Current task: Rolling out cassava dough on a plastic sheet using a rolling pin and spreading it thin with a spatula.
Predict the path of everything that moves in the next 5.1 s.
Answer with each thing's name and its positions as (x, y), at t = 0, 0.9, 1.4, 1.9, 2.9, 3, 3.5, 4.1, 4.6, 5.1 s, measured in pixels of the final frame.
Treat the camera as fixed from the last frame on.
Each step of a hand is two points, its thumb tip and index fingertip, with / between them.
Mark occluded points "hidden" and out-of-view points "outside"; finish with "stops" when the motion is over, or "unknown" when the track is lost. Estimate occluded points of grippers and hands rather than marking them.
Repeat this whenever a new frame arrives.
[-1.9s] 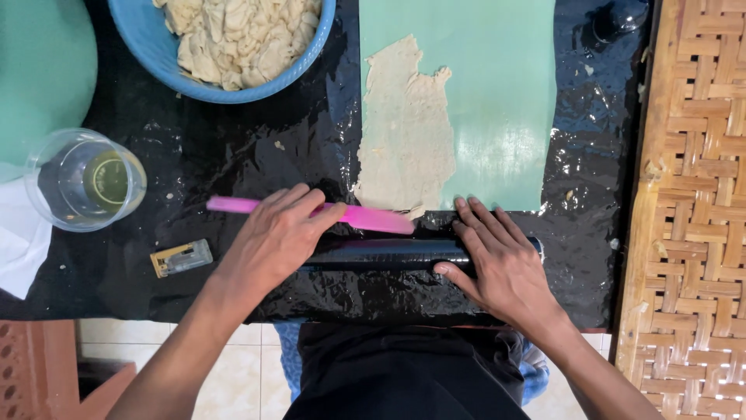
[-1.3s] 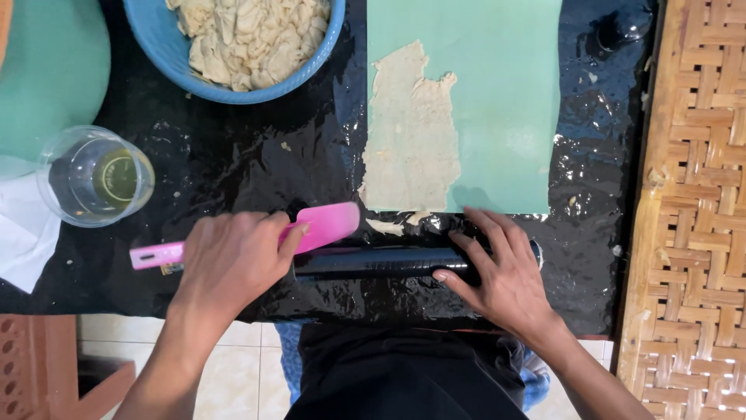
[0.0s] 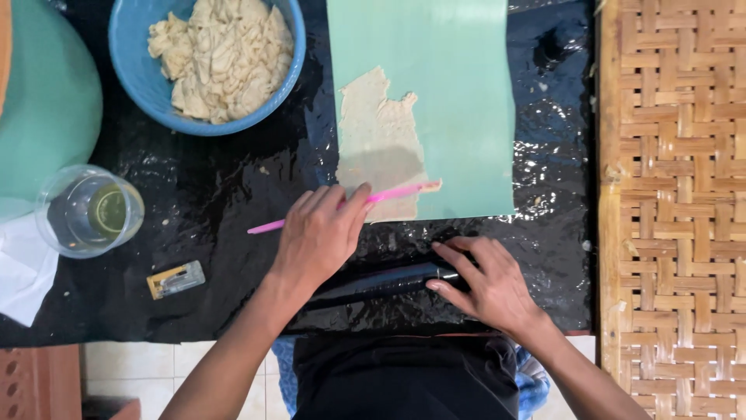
pink spatula: (344, 205) (235, 228) (233, 222) (233, 222) (233, 222) (233, 222) (233, 222) (233, 222) (235, 227) (189, 164)
black rolling pin: (390, 281) (400, 236) (402, 188) (400, 163) (400, 200) (401, 205) (402, 232) (405, 197) (400, 171) (400, 164)
left hand: (365, 208)/(366, 187) (243, 231)/(239, 200) (381, 202)/(372, 163) (400, 165)/(387, 121) (406, 225)/(382, 170) (403, 244)/(386, 191) (379, 254)/(384, 223) (404, 201)/(381, 147) (240, 218)/(215, 195) (205, 145)/(192, 113)
right hand: (431, 284)/(438, 243) (469, 253)/(486, 207) (449, 211)/(456, 154) (461, 135)/(470, 96) (454, 192)/(478, 141) (456, 211)/(479, 164) (470, 259)/(472, 228) (453, 188)/(462, 143) (450, 138)/(446, 102) (401, 134)/(408, 93)

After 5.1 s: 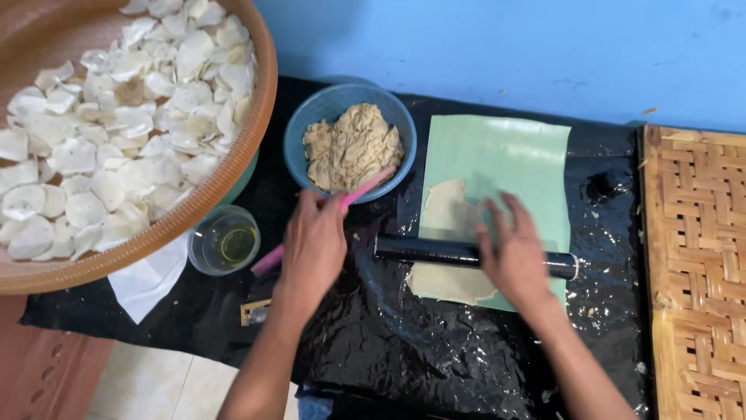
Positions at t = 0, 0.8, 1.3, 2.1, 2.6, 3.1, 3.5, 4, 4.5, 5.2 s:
pink spatula: (323, 219) (357, 163) (358, 172) (349, 178) (358, 179) (361, 162) (348, 160) (361, 169) (351, 145) (343, 153)
black rolling pin: (476, 255) (476, 255) (476, 255) (476, 255) (476, 255) (476, 255) (476, 255) (476, 255) (476, 255) (485, 244)
small lump of dough: hidden hidden hidden hidden hidden hidden hidden (401, 128) (424, 123) (509, 283)
left hand: (341, 208)/(337, 185) (378, 163)/(367, 168) (376, 174)/(366, 176) (368, 154)/(362, 168) (363, 183)/(360, 187) (371, 143)/(361, 166) (358, 155)/(356, 155) (373, 156)/(367, 163) (359, 149)/(349, 153) (457, 260)/(453, 234)
right hand: (480, 228)/(490, 199) (396, 168)/(420, 142) (396, 167)/(418, 139) (396, 165)/(419, 138) (399, 165)/(418, 138) (406, 160)/(415, 137) (402, 160)/(416, 133) (401, 159)/(414, 132) (425, 137)/(433, 111) (529, 296)/(514, 268)

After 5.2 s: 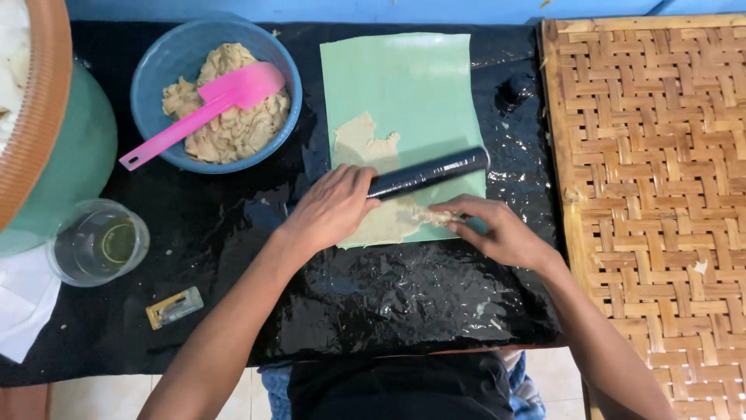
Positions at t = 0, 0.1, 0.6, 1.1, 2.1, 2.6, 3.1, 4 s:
black rolling pin: (402, 182) (399, 167) (406, 164) (408, 201) (412, 180) (410, 201) (415, 219) (415, 215)
small lump of dough: (434, 216) (431, 208) (429, 208) (430, 204) (432, 197) stops
left hand: (377, 206)/(368, 179) (372, 191)/(363, 168) (382, 204)/(365, 167) (400, 218)/(405, 185) (412, 136)/(390, 98) (416, 220)/(406, 184) (429, 246)/(409, 199) (429, 194)/(401, 150)
right hand: (451, 225)/(432, 201) (450, 222)/(433, 198) (450, 216)/(442, 194) (478, 190)/(479, 171) (470, 117)/(488, 87) (469, 152)/(470, 135) (471, 203)/(482, 164) (472, 160)/(483, 127)

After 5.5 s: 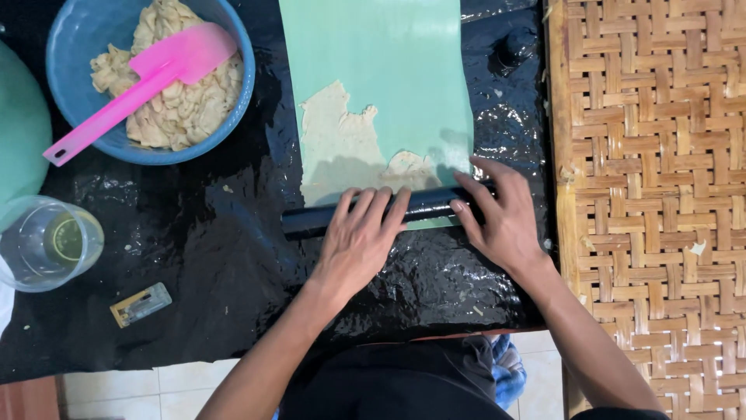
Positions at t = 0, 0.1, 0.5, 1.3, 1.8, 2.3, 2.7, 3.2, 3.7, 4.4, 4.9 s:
black rolling pin: (396, 209) (395, 203) (391, 184) (393, 181) (396, 202) (386, 209) (384, 198) (386, 213) (398, 185) (400, 222) (403, 205)
left hand: (401, 225)/(401, 189) (400, 218)/(399, 180) (409, 175)/(387, 130) (405, 179)/(396, 140) (405, 215)/(381, 163) (388, 225)/(380, 189) (393, 197)/(367, 150) (385, 232)/(371, 187) (406, 198)/(388, 166) (388, 235)/(376, 194) (356, 215)/(380, 184)
right hand: (457, 201)/(462, 172) (452, 194)/(455, 159) (448, 149)/(451, 112) (455, 166)/(472, 126) (448, 178)/(463, 135) (451, 193)/(464, 149) (441, 160)/(453, 119) (441, 207)/(462, 162) (454, 141)/(470, 105) (461, 229)/(482, 187) (477, 202)/(481, 177)

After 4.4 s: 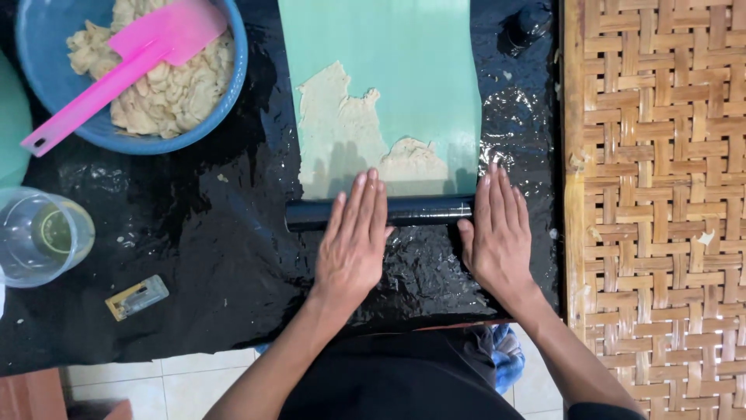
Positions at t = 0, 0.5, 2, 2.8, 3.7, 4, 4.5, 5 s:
black rolling pin: (403, 211) (406, 194) (405, 264) (401, 189) (395, 119) (394, 132) (396, 181) (392, 146)
green plastic sheet: (385, 91) (385, 91) (385, 91) (385, 91) (378, 74) (373, 77) (383, 101) (384, 97)
left hand: (390, 225)/(378, 182) (357, 204)/(383, 173) (390, 280)/(378, 250) (380, 207)/(373, 169) (395, 61)/outside (400, 105)/(374, 56) (383, 202)/(380, 162) (386, 169)/(378, 123)
right hand: (465, 219)/(489, 175) (484, 191)/(488, 165) (478, 261)/(481, 244) (453, 196)/(461, 161) (446, 54)/(461, 11) (452, 85)/(460, 67) (454, 145)/(466, 134) (439, 136)/(451, 98)

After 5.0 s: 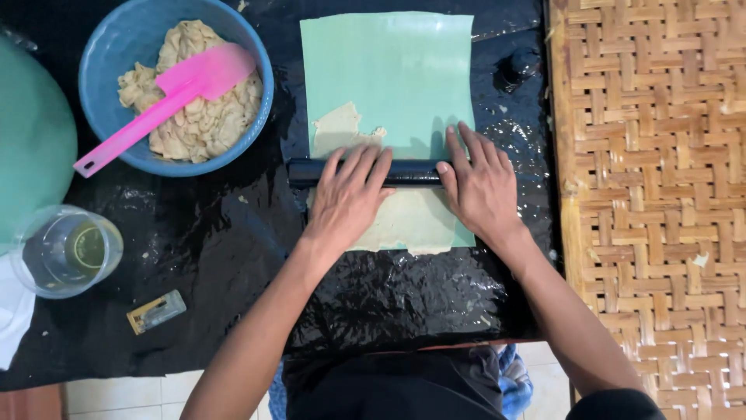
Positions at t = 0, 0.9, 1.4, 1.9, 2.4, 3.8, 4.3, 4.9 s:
black rolling pin: (399, 173) (400, 199) (401, 157) (404, 203) (402, 149) (413, 196) (410, 136) (408, 138)
left hand: (393, 193)/(386, 152) (362, 211)/(378, 180) (396, 178)/(374, 123) (388, 246)/(376, 208) (387, 171)/(385, 132) (406, 198)/(375, 155) (400, 64)/(362, 20) (186, 146)/(152, 116)
right hand: (442, 163)/(452, 130) (446, 201)/(463, 156) (453, 140)/(468, 103) (458, 229)/(469, 183) (460, 135)/(474, 101) (448, 196)/(472, 153) (445, 81)/(463, 47) (439, 80)/(465, 49)

